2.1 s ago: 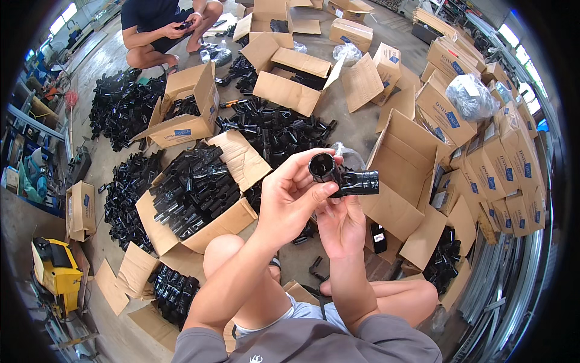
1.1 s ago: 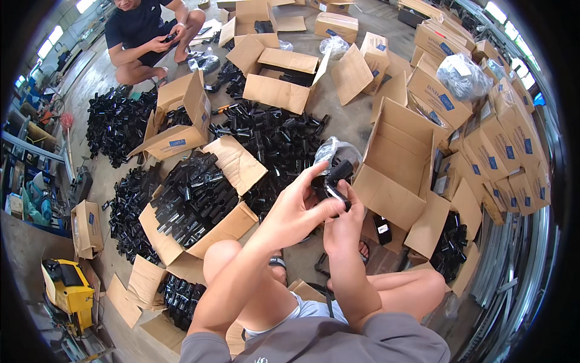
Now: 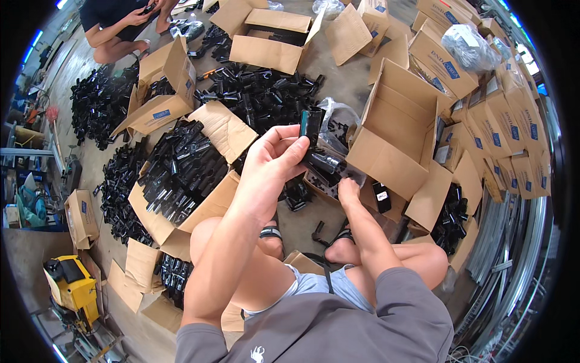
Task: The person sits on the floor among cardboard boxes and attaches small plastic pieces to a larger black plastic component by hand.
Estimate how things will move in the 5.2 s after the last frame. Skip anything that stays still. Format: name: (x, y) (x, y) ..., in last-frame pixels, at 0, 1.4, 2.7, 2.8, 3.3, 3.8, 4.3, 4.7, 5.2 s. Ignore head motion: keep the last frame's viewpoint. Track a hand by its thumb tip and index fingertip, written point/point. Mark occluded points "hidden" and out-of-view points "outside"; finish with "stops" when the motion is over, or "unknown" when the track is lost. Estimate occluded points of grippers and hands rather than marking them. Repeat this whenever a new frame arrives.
black pipe joint: (316, 150) (310, 139) (315, 136) (314, 134) (311, 134) (314, 138) (298, 128) (292, 122) (289, 120)
small black nut: hidden hidden hidden hidden hidden (337, 135) (310, 131) (301, 131) (300, 129)
left hand: (304, 139)/(306, 131) (298, 136)/(296, 125) (301, 133)/(299, 122) (301, 132)/(299, 121) (298, 131)/(296, 120) (299, 132)/(290, 116) (287, 136)/(275, 112) (292, 140)/(280, 114) (292, 138)/(277, 110)
right hand: (343, 185)/(343, 186) (321, 186)/(324, 180) (314, 180)/(317, 182) (314, 180)/(317, 183) (318, 180)/(317, 176) (344, 139)/(339, 135) (316, 140)/(319, 127) (306, 138)/(307, 124) (304, 135)/(308, 128)

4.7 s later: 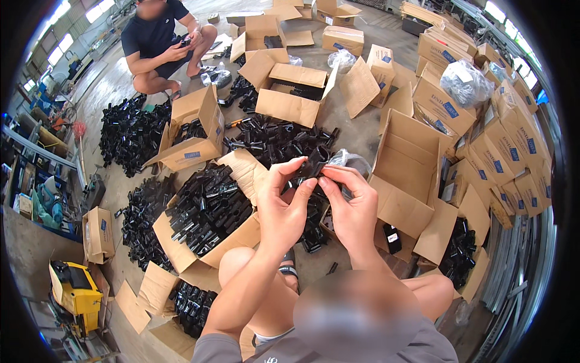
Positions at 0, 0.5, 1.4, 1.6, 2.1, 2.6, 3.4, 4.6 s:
small black nut: (319, 175) (318, 174) (319, 174) (322, 171) (330, 168) hidden hidden hidden
left hand: (312, 182)/(304, 162) (312, 181)/(302, 159) (314, 179)/(303, 160) (315, 179)/(304, 160) (316, 181)/(306, 162) (320, 182)/(310, 162) (318, 179)/(309, 160) (333, 202)/(331, 174)
right hand: (322, 181)/(324, 170) (321, 178)/(324, 173) (322, 179)/(325, 171) (325, 178)/(329, 172) (326, 174)/(331, 171) (331, 180)/(336, 170) (331, 175)/(332, 169) (444, 233)/(435, 229)

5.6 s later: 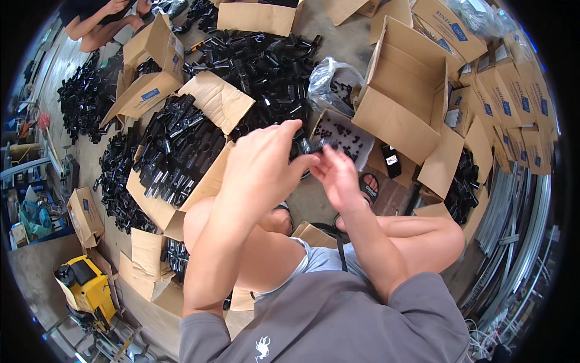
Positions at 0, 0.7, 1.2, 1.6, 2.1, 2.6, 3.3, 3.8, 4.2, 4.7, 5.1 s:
black pipe joint: (305, 147) (297, 94) (333, 106) (348, 109) (352, 101) (351, 105) (279, 74) (280, 69) (284, 70) (284, 62) (282, 65)
empty open cardboard box: (405, 91) (405, 91) (405, 91) (405, 91) (405, 91) (405, 91) (405, 91) (405, 91) (405, 91) (409, 77) (408, 75)
left hand: (309, 156)/(298, 124) (312, 119)/(306, 96) (315, 134)/(310, 103) (334, 141)/(332, 114) (345, 141)/(348, 117) (347, 149)/(347, 123) (289, 112)/(285, 90) (290, 100)/(279, 82) (293, 101)/(282, 80) (289, 98)/(279, 77) (290, 103)/(281, 83)
right hand: (329, 146)/(321, 150) (315, 167)/(320, 159) (346, 125)/(331, 129) (384, 111)/(361, 111) (375, 107)/(363, 80) (374, 108)/(360, 94) (396, 51)/(388, 48) (342, 107)/(341, 103) (344, 114)/(344, 111) (346, 104)/(348, 100) (374, 117)/(387, 87)

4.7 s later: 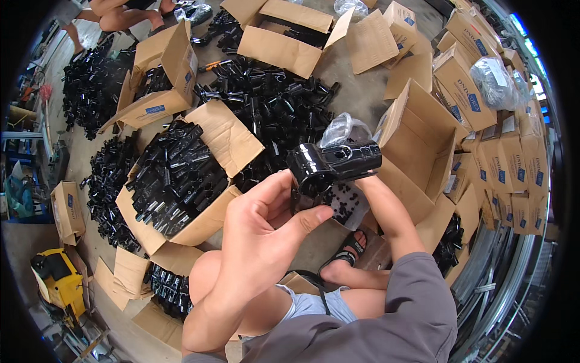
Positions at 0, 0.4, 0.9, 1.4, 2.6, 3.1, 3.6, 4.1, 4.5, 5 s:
black pipe joint: (328, 168) (327, 175) (326, 177) (338, 172) (335, 170) (324, 171) (317, 147) (327, 150) (322, 162) (344, 186)
empty open cardboard box: (417, 145) (419, 150) (419, 154) (424, 148) (434, 155) stops
clear plastic bag of bolts: (346, 132) (346, 132) (346, 132) (346, 132) (342, 129) (341, 127) (341, 149) stops
black bolt: hidden hidden hidden hidden hidden hidden hidden hidden (366, 186) (384, 193)
left hand: (327, 213)/(318, 182) (328, 221)/(321, 192) (324, 218)/(323, 190) (338, 214)/(334, 191) (336, 217)/(326, 183) (329, 214)/(321, 183) (316, 188)/(304, 159) (323, 192)/(319, 165) (323, 206)/(321, 171) (332, 224)/(325, 190)
right hand: (350, 159)/(352, 156) (376, 180)/(395, 155) (395, 181)/(411, 170) (410, 172)/(420, 166) (358, 154)/(358, 155) (346, 131)/(349, 130) (328, 122)/(329, 124) (355, 122)/(356, 117) (373, 190)/(370, 179) (394, 198)/(405, 195)

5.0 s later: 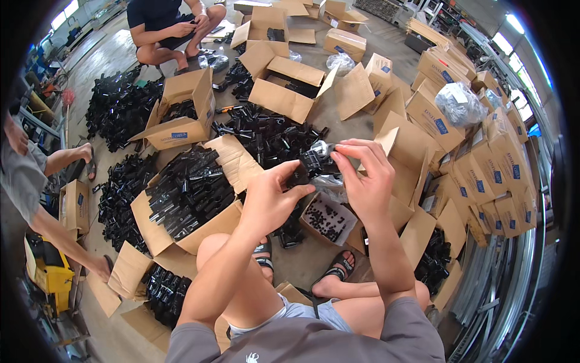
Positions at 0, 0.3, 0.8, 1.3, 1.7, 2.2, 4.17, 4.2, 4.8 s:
black pipe joint: (314, 165) (313, 167) (313, 170) (320, 175) (323, 173) (322, 180) (310, 154) stops
black bolt: (331, 152) (326, 159) (332, 162) (335, 166) hidden hidden hidden hidden hidden
small black nut: hidden hidden hidden hidden hidden hidden (328, 179) (327, 176) (312, 157)
left hand: (309, 189)/(304, 170) (307, 191)/(301, 168) (311, 192)/(301, 167) (312, 197)/(304, 172) (319, 195)/(319, 172) (319, 185)/(320, 160) (305, 159)/(298, 138) (306, 159)/(299, 138) (309, 165)/(300, 137)
right hand: (338, 156)/(342, 150) (335, 161)/(339, 157) (340, 165)/(343, 161) (344, 170)/(342, 161) (335, 181)/(337, 159) (338, 181)/(341, 155) (336, 179)/(333, 174) (336, 176)/(334, 170) (320, 156)/(319, 147)

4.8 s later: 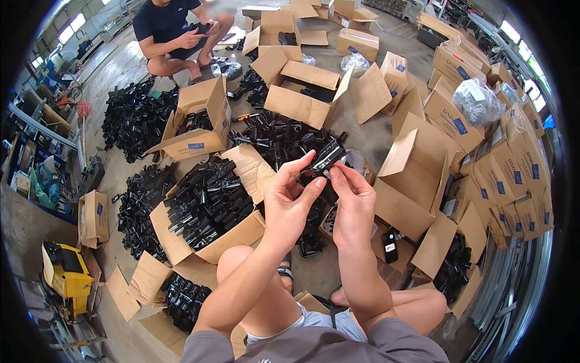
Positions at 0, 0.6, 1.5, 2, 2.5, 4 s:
black pipe joint: (323, 166) (320, 166) (329, 167) (331, 167) (333, 168) (323, 192)
right hand: (335, 170)/(334, 161) (329, 175)/(330, 165) (338, 175)/(335, 169) (338, 174)/(334, 171) (341, 175)/(341, 168) (336, 211)/(337, 191)

